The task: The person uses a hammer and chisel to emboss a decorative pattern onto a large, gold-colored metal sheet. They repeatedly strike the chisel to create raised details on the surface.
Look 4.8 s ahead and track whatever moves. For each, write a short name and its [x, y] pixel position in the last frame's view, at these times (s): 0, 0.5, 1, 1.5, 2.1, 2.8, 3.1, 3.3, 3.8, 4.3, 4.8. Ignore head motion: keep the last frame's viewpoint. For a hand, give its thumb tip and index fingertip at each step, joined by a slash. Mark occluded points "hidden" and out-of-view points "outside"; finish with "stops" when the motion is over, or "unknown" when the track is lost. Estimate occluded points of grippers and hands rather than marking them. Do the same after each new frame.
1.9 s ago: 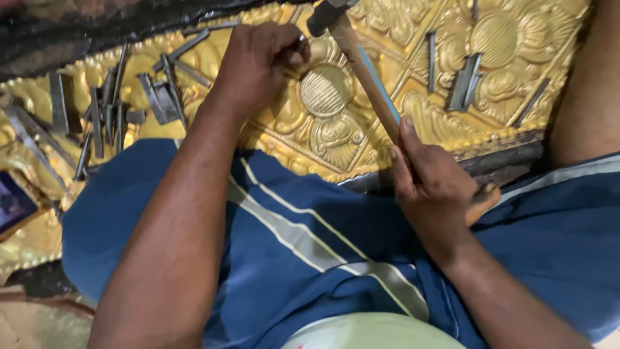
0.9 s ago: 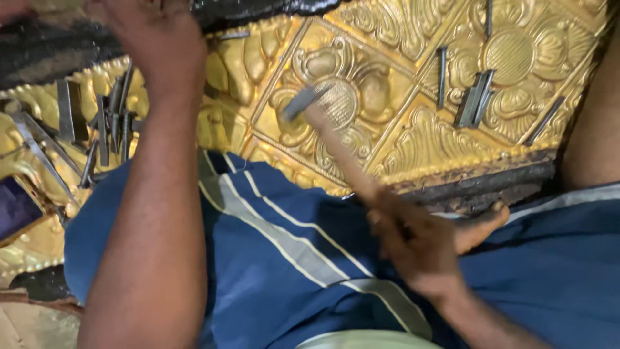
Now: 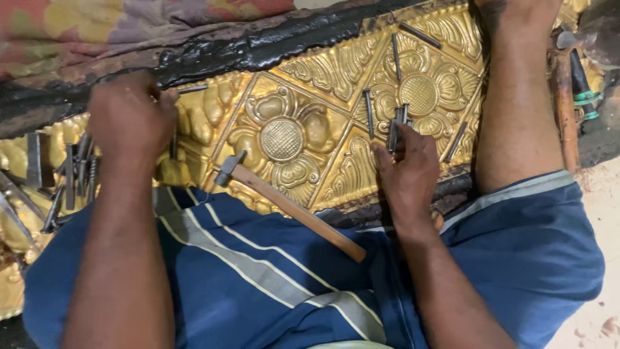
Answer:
wooden-handled hammer: [289, 207] [289, 207] [278, 204] [375, 168] hidden hidden hidden hidden hidden [399, 27] [387, 57]
short steel chisel: [393, 135] [370, 165] [208, 72] [265, 52] [275, 60] [255, 59] [258, 62] [261, 51] hidden hidden hidden
left hand: [177, 93]/[158, 93] [350, 180]/[376, 144] [214, 81]/[208, 66] [277, 52]/[271, 39] [292, 59]/[258, 33] [282, 62]/[243, 52] [281, 59]/[241, 50] [286, 59]/[247, 39] [295, 51]/[262, 6] [301, 58]/[285, 18] [311, 63]/[305, 27]
right hand: [378, 150]/[401, 130] [373, 169]/[376, 158] [306, 236]/[314, 219] [403, 215]/[401, 187] outside outside outside outside [409, 38]/[396, 14] [438, 64]/[437, 50] [456, 71]/[463, 64]

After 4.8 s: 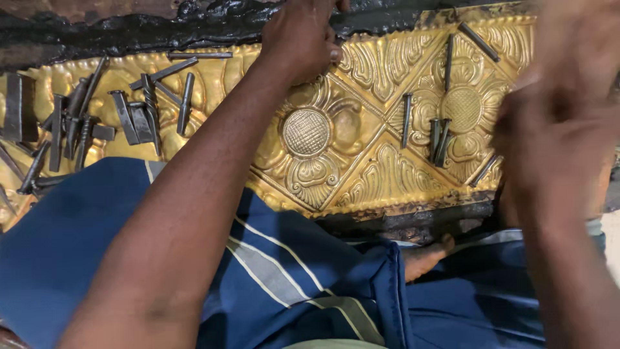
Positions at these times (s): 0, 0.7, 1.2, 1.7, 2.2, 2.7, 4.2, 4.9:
wooden-handled hammer: [442, 71] [413, 116] [440, 131] [403, 153] [490, 137] [383, 150] [472, 206] [353, 178]
short steel chisel: hidden [347, 49] [348, 55] [348, 62] [356, 65] [354, 75] [356, 86] [345, 98]
left hand: [335, 54]/[336, 12] [338, 59]/[350, 23] [353, 43]/[355, 38] [346, 71]/[346, 57] [350, 78]/[352, 66] [353, 80]/[355, 69] [344, 88]/[355, 79] [337, 91]/[351, 90]
right hand: [502, 93]/[510, 87] [451, 142]/[455, 120] [424, 189]/[445, 158] [404, 179]/[410, 148] [456, 161]/[449, 154] [380, 182]/[387, 160] [392, 199]/[380, 204] [345, 196]/[338, 203]

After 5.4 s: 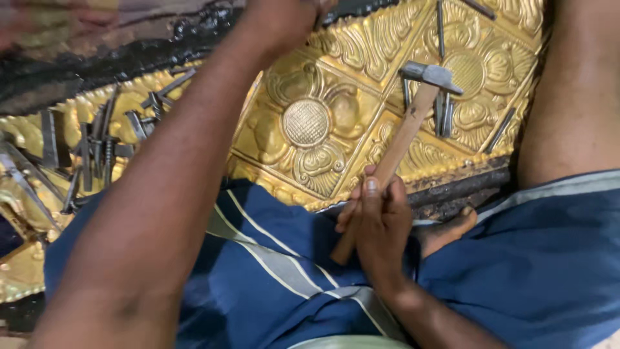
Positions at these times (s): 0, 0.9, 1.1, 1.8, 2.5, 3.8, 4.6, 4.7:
wooden-handled hammer: [392, 158] [434, 105] [425, 110] [395, 127] [402, 128] [466, 120] [461, 170] [357, 157]
short steel chisel: [340, 71] [335, 41] [335, 46] [338, 58] [338, 69] [349, 57] [353, 68] [348, 71]
left hand: [329, 7]/[321, 18] [333, 51]/[331, 43] [333, 51]/[329, 39] [333, 59]/[339, 50] [330, 70]/[338, 63] [344, 63]/[345, 52] [343, 73]/[350, 61] [343, 75]/[351, 63]
right hand: [377, 183]/[371, 175] [419, 128]/[423, 118] [411, 142]/[426, 104] [410, 151]/[420, 123] [406, 179]/[390, 169] [432, 143]/[419, 138] [384, 184]/[371, 184] [361, 172]/[355, 180]

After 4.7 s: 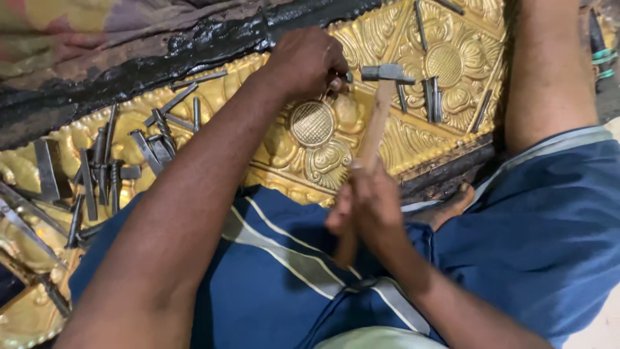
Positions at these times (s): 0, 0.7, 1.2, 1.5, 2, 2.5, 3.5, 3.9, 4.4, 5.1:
wooden-handled hammer: [368, 155] [384, 161] [335, 175] [332, 187] [402, 185] [373, 180] [369, 163] [440, 149] [429, 135] [403, 128]
short steel chisel: [346, 78] [350, 85] [348, 87] [350, 92] [356, 95] [359, 77] [354, 80] [357, 69] [359, 59] [352, 48]
left hand: [342, 82]/[347, 70] [336, 85]/[349, 78] [339, 90]/[350, 84] [344, 91]/[356, 85] [338, 96]/[347, 90] [337, 83]/[346, 72] [346, 79]/[353, 70] [344, 79]/[350, 67] [347, 71]/[349, 57] [355, 56]/[353, 43]
right hand: [374, 168]/[368, 177] [376, 169]/[359, 181] [348, 176]/[330, 192] [346, 179]/[331, 196] [361, 180]/[328, 198] [351, 186]/[337, 193] [353, 172]/[349, 176] [390, 164]/[377, 177] [400, 148]/[391, 163] [404, 126]/[396, 141]

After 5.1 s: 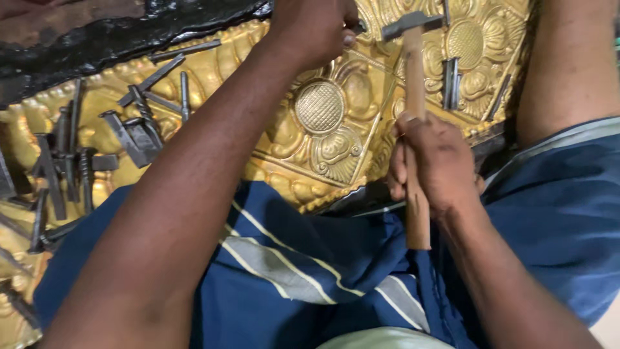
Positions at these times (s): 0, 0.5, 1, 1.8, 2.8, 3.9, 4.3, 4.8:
wooden-handled hammer: [416, 116] [433, 122] [425, 156] [436, 104] [330, 4] [286, 8] outside [261, 8]
short steel chisel: [358, 28] hidden hidden [245, 34] [239, 31] [235, 58] [241, 59] [232, 60]
right hand: [417, 113]/[407, 129] [425, 125]/[414, 140] [431, 141]/[402, 164] [444, 154]/[439, 132] outside outside outside outside

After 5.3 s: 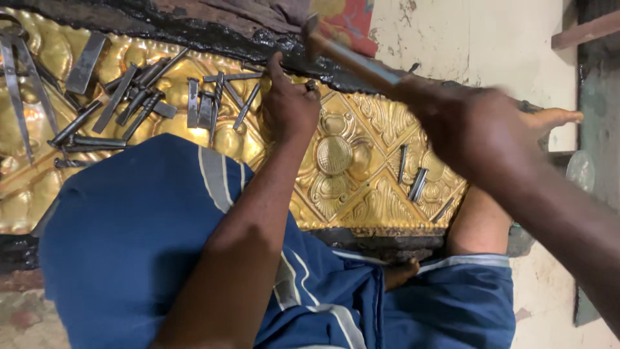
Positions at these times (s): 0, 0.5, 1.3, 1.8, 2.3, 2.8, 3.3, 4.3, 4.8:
wooden-handled hammer: [392, 85] [468, 52] [384, 128] [367, 98] [367, 56] [363, 127] [379, 92] [380, 141] [433, 150]
short steel chisel: [311, 86] [316, 78] [303, 90] [299, 93] [304, 94] [304, 99] [305, 99] [305, 110] [298, 96]
left hand: [314, 87]/[274, 48] [318, 84]/[282, 31] [308, 98]/[308, 85] [309, 97]/[289, 77] [309, 104]/[268, 61] [309, 105]/[275, 60] [311, 109]/[285, 70] [309, 116]/[289, 90] [305, 101]/[304, 85]
right hand: [457, 83]/[454, 58] [449, 96]/[441, 71] [404, 160]/[400, 112] [398, 146]/[383, 99] [365, 113]/[349, 78] [395, 151]/[373, 109] [400, 158]/[388, 111] [408, 182]/[394, 151] [439, 183]/[458, 150]

